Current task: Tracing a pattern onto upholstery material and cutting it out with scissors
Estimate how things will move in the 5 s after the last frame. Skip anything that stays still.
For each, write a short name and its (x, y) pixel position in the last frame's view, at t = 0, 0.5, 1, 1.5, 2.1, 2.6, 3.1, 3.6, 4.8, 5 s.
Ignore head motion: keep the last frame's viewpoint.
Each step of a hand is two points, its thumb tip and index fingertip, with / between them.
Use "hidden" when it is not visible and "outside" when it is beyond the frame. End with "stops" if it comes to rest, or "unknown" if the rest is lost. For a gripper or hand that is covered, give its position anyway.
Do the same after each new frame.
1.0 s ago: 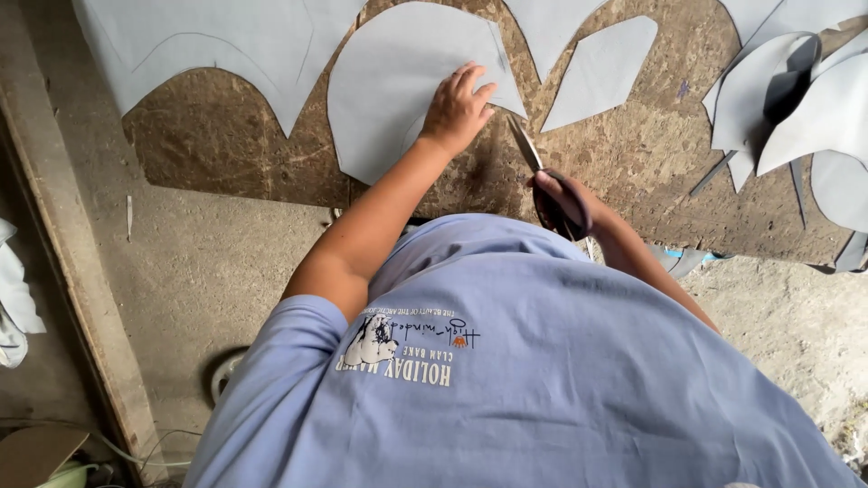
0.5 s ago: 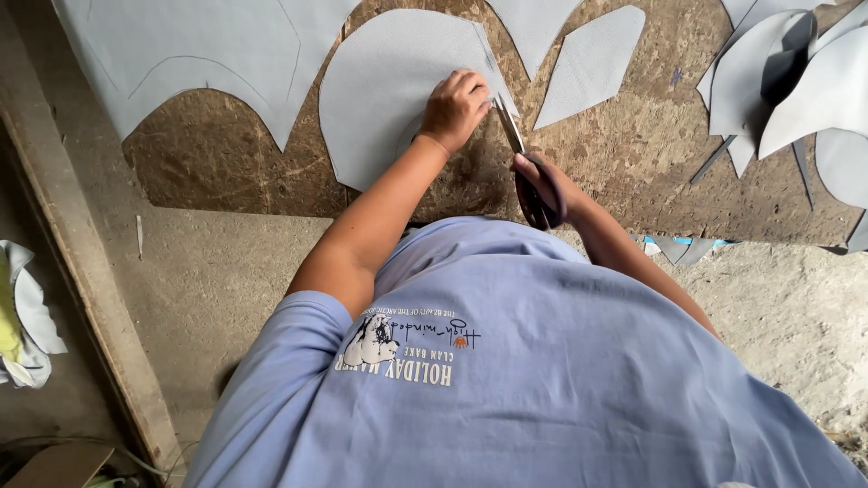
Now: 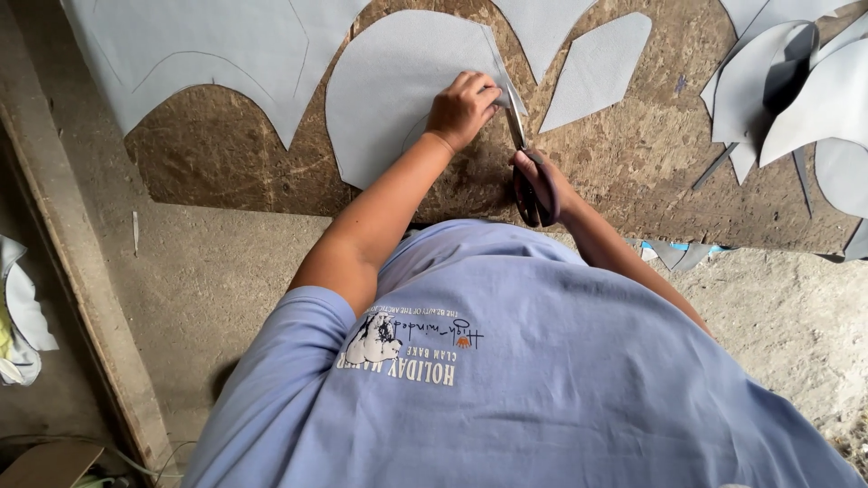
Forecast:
large dark-handled scissors: (525, 155) (524, 158) (529, 146) (541, 126) (581, 95) (723, 100) (630, 142) (595, 145) (639, 203) (660, 215)
large curved grey upholstery piece with black reverse: (400, 85) (403, 89) (416, 96) (433, 83) (470, 65) (465, 68) (413, 49) (423, 61) outside outside
narrow grey upholstery strip: hidden hidden hidden (534, 69) (582, 15) (827, 40) (837, 40) stops
left hand: (495, 105)/(497, 94) (500, 111)/(501, 107) (510, 130)/(507, 133) (488, 116)/(480, 104) (402, 79)/(387, 66) (384, 73)/(384, 76) (377, 103)/(344, 53) (411, 89)/(384, 58) (500, 15)/outside (533, 6)/outside
right hand: (516, 152)/(515, 169) (508, 153)/(518, 172) (506, 140)/(513, 152) (524, 123)/(527, 136) (576, 88)/(560, 106) (785, 77)/(730, 79) (658, 121)/(613, 133) (592, 142)/(573, 147) (639, 244)/(604, 196) (656, 259)/(623, 209)

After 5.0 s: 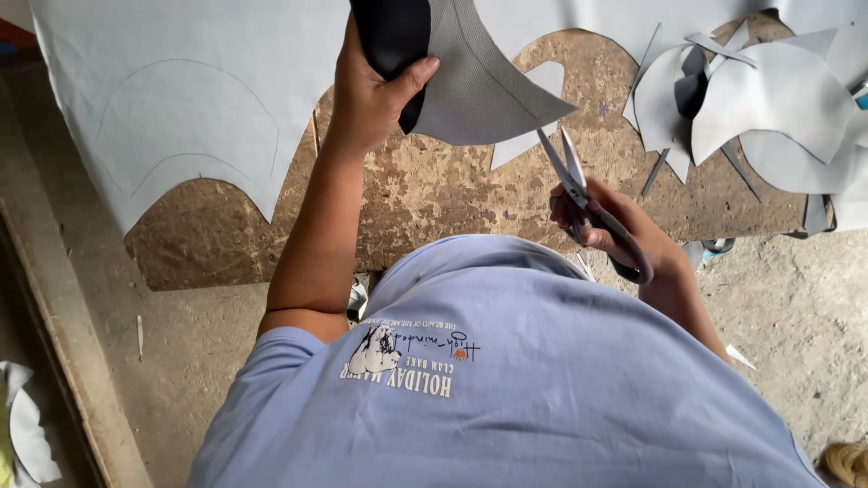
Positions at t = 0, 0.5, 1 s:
large dark-handled scissors: (583, 202) (592, 201) (613, 229)
large curved grey upholstery piece with black reverse: (445, 47) outside outside
left hand: (432, 59)/outside (470, 47)/outside (544, 78)/outside
right hand: (587, 238)/(556, 206) (568, 228)/(566, 188) (584, 242)/(600, 219)

